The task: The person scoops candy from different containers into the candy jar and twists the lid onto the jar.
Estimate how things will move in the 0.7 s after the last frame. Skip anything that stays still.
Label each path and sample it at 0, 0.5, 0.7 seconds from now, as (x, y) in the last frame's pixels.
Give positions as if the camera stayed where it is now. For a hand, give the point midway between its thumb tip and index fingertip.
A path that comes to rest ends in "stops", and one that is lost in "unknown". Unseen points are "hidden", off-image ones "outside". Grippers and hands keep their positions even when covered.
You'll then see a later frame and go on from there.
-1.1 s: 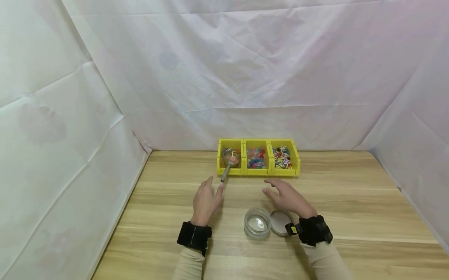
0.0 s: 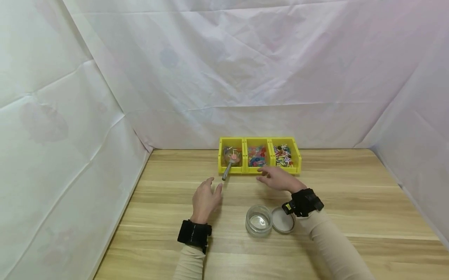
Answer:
right hand: (257, 176) (248, 176) (245, 174)

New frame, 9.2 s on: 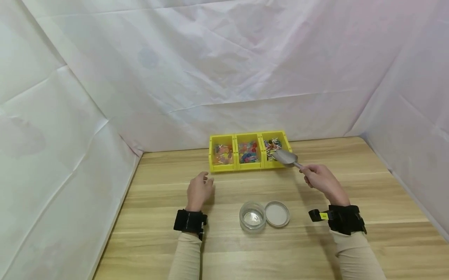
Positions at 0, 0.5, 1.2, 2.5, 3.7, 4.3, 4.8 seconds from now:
metal scoop: (288, 159) (287, 159) (282, 157) (277, 152) stops
left hand: (210, 176) (211, 170) (210, 164) stops
right hand: (302, 172) (302, 172) (296, 169) (288, 162) (290, 155) (286, 163) (280, 170)

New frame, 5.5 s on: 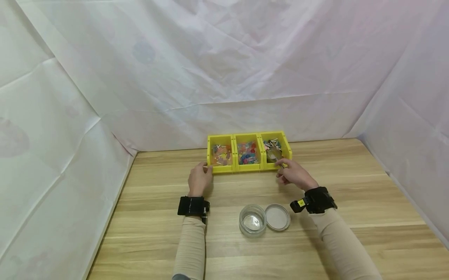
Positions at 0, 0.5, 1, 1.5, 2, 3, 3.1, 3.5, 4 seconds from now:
right hand: (278, 168) (278, 168) (279, 168) (280, 169) (282, 170) (286, 170) (286, 170) (287, 171) (287, 174)

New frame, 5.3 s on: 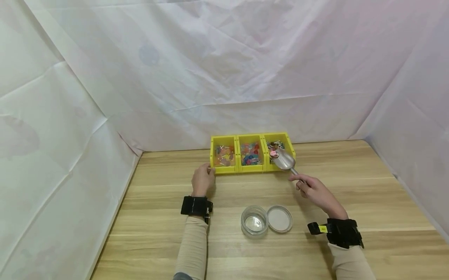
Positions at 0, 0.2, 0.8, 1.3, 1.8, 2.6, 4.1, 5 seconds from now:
left hand: (213, 167) (213, 167) (213, 167) (213, 172) (214, 176) (225, 184) (244, 205) (256, 219)

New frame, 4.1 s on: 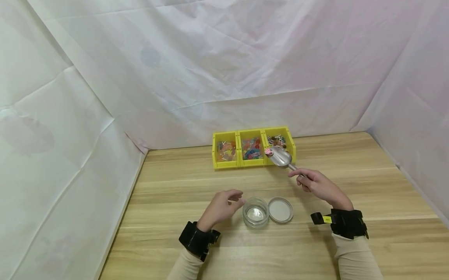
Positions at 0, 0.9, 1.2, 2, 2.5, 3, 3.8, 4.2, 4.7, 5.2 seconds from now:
clear candy jar: (255, 213) (256, 213) (256, 213) (256, 211) (252, 205) (246, 199) (243, 195) stops
left hand: (244, 198) (256, 211) (257, 213) (259, 211) (254, 204) (248, 199) (245, 194) stops

